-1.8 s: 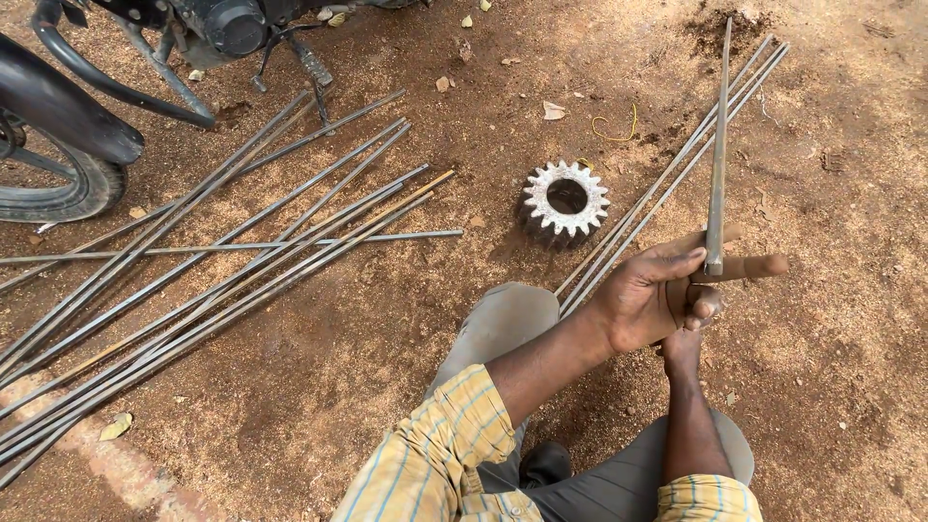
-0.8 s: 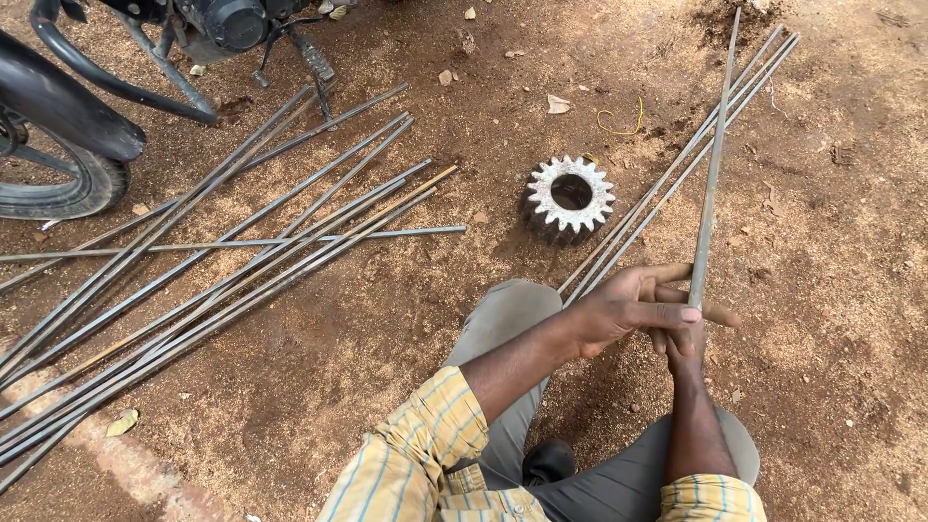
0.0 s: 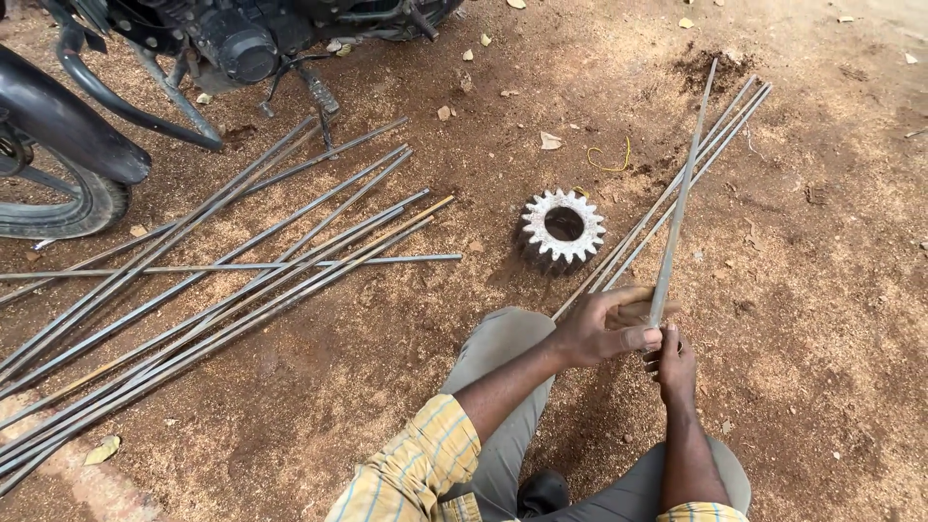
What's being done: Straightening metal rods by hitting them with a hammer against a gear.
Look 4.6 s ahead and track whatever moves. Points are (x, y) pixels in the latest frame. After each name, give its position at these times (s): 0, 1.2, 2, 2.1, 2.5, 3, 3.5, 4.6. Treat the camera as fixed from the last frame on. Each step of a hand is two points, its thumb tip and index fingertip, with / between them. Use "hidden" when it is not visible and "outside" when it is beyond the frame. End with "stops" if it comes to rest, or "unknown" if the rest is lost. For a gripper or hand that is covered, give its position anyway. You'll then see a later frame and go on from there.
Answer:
long square metal rod: (683, 200) (602, 199) (588, 200) stops
hammer with metal pipe handle: (654, 360) (642, 351) (621, 368) (621, 369) (627, 366) stops
left hand: (649, 344)/(663, 290) (523, 294)/(525, 304) (462, 342)/(461, 332) (463, 342)/(460, 332) (443, 349)/(449, 338) (417, 352)/(447, 339) (418, 351)/(446, 342) (455, 369)/(447, 338)
right hand: (673, 326)/(654, 341) (636, 342)/(641, 336) (606, 395)/(600, 381) (607, 395)/(601, 382) (606, 381)/(605, 387) (608, 375)/(609, 378) stops

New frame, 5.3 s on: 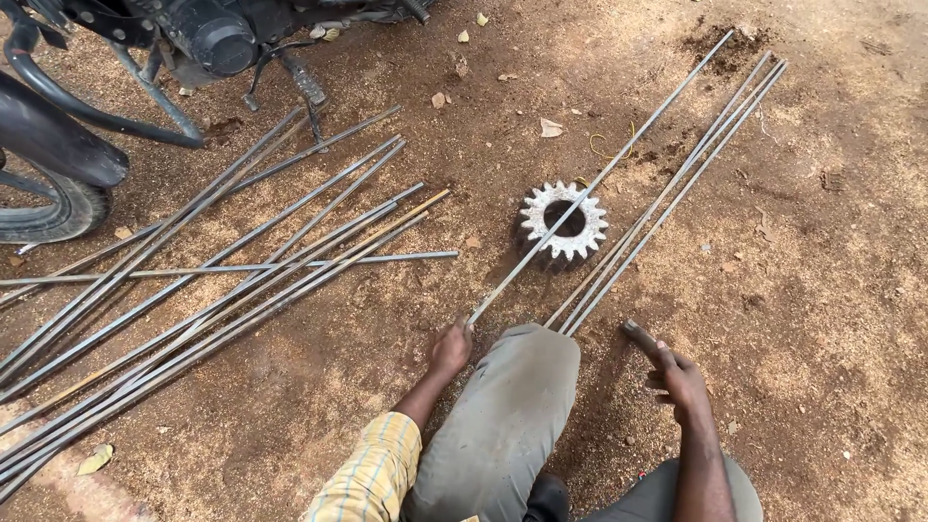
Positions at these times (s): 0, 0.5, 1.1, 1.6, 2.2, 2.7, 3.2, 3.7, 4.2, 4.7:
long square metal rod: (599, 180) (599, 168) (586, 189) (638, 206) (681, 242) (685, 229) (690, 204) (673, 211) (679, 218) (679, 217)
hammer with metal pipe handle: (652, 351) (653, 350) (648, 353) (766, 375) (685, 381) (679, 378) (688, 415) (601, 414) (589, 410) (577, 416)
left hand: (469, 328)/(459, 313) (476, 335)/(472, 328) (491, 309)/(497, 315) (626, 237)/(641, 258) (688, 246)/(723, 270) (693, 247)/(734, 271) (697, 263)/(738, 286) (645, 327)/(652, 340) (616, 360)/(653, 335) (614, 369)/(649, 333)
right hand: (664, 349)/(659, 353) (671, 360)/(664, 349) (646, 357)/(645, 355) (678, 392)/(706, 375) (632, 396)/(649, 406) (657, 417)/(647, 414) (678, 431)/(651, 411) (598, 392)/(604, 383) (591, 390)/(589, 383) (578, 392)/(581, 378)

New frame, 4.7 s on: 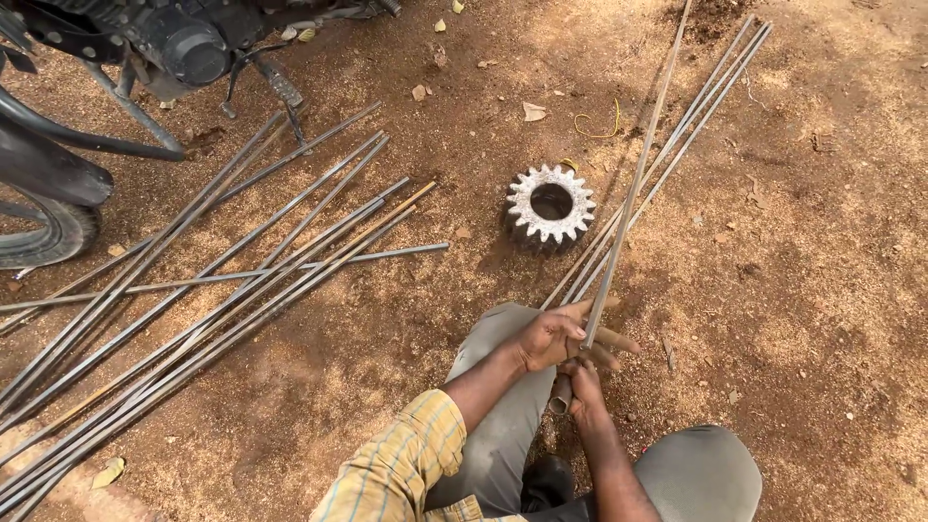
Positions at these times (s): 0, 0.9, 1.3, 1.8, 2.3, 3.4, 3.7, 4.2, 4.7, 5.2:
long square metal rod: (639, 171) (640, 167) (639, 168) (640, 168) (641, 171) (710, 206) (711, 218) (778, 252) (660, 260) (556, 299)
hammer with metal pipe handle: (564, 389) (566, 391) (567, 392) (568, 392) (567, 396) (584, 372) (586, 380) (596, 389) (613, 441) (636, 351)
left hand: (581, 332)/(619, 295) (580, 336)/(618, 296) (584, 339)/(619, 296) (587, 337)/(620, 295) (591, 342)/(623, 299) (713, 253)/(743, 210) (704, 233)/(767, 231) (747, 234)/(792, 249) (637, 239)/(697, 272) (508, 387)/(500, 394)
right hand: (563, 364)/(567, 350) (568, 365)/(569, 352) (568, 365)/(569, 347) (570, 366)/(570, 350) (568, 369)/(578, 346) (582, 412)/(575, 405) (583, 425)/(572, 419) (583, 424)/(565, 421) (588, 433)/(566, 430) (621, 394)/(643, 372)

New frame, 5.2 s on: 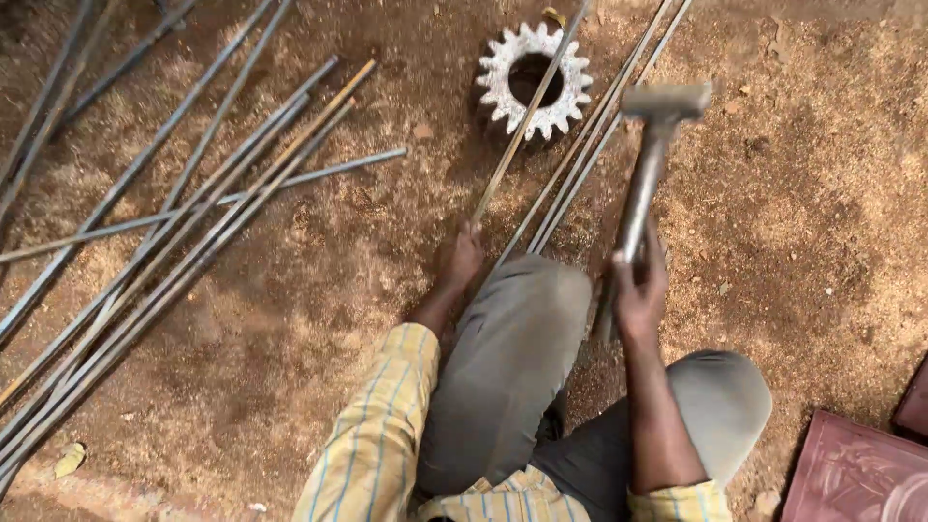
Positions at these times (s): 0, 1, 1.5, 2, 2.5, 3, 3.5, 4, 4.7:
long square metal rod: (531, 113) (540, 93) (527, 82) (548, 157) (886, 105) (885, 156) (489, 134) (474, 161) (500, 73)
hammer with metal pipe handle: (641, 196) (721, 103) (559, 165) (564, 163) (569, 150) (565, 149) (578, 126) (621, 46) (555, 99)
left hand: (476, 226)/(466, 233) (507, 164)/(500, 180) (485, 168)/(478, 181) (505, 257)/(521, 276) (856, 141)/(924, 187) (847, 144)/(908, 197) (410, 293)/(416, 300) (363, 363)/(363, 374) (410, 255)/(413, 266)
right hand: (618, 250)/(644, 219) (670, 158)/(682, 114) (571, 211)/(582, 204) (565, 211)/(574, 201) (570, 218)/(571, 216) (580, 220)/(585, 205) (587, 193)/(568, 204) (603, 126)/(587, 135) (568, 152)/(560, 177)

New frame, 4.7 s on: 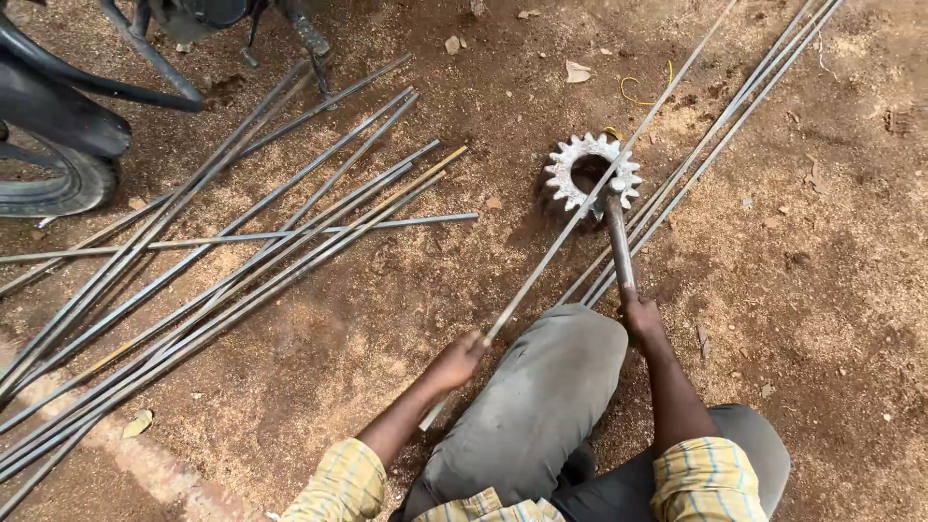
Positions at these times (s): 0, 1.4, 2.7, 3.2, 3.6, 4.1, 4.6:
long square metal rod: (577, 218) (732, 211) (699, 206) (706, 216) (761, 267) (921, 349) (828, 365)
hammer with metal pipe handle: (619, 246) (629, 225) (625, 234) (631, 244) (622, 250) (619, 282) (615, 289)
left hand: (486, 342)/(486, 355) (685, 269)/(703, 310) (648, 300)/(657, 335) (657, 310)/(669, 342) (759, 307)/(760, 347) (883, 288)/(908, 362) (798, 270)/(855, 326)
right hand: (628, 288)/(621, 309) (639, 283)/(615, 283) (665, 342)/(666, 355) (672, 365)/(676, 353) (641, 353)/(637, 342) (628, 340)/(621, 335) (623, 337)/(614, 347)

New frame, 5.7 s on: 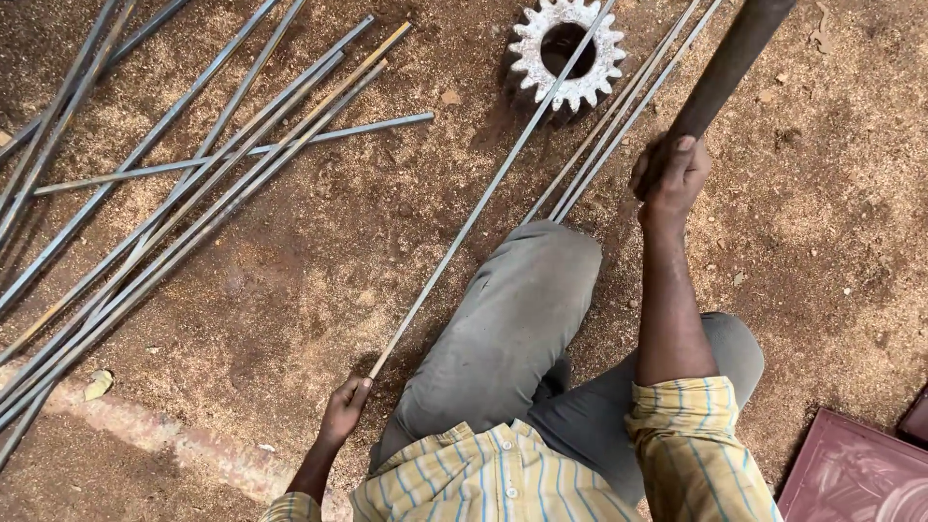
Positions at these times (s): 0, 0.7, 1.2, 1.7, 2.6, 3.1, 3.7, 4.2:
long square metal rod: (490, 188) (491, 186) (519, 123) (838, 275) outside (509, 187) (498, 193) (512, 184)
hammer with metal pipe handle: (721, 80) (662, 71) (608, 125) (611, 110) (607, 126) (618, 136) (752, 89) (642, 124)
left hand: (370, 381)/(370, 392) (372, 379)/(372, 394) (439, 254)/(440, 266) (810, 158)/(846, 62) (907, 71)/outside (495, 223)/(492, 231) (388, 377)/(389, 378) (402, 364)/(404, 372)
right hand: (690, 139)/(657, 145) (645, 138)/(633, 153) (616, 178)/(617, 205) (621, 174)/(624, 191) (626, 183)/(628, 212) (629, 188)/(618, 211) (717, 134)/(678, 141) (642, 180)/(638, 197)

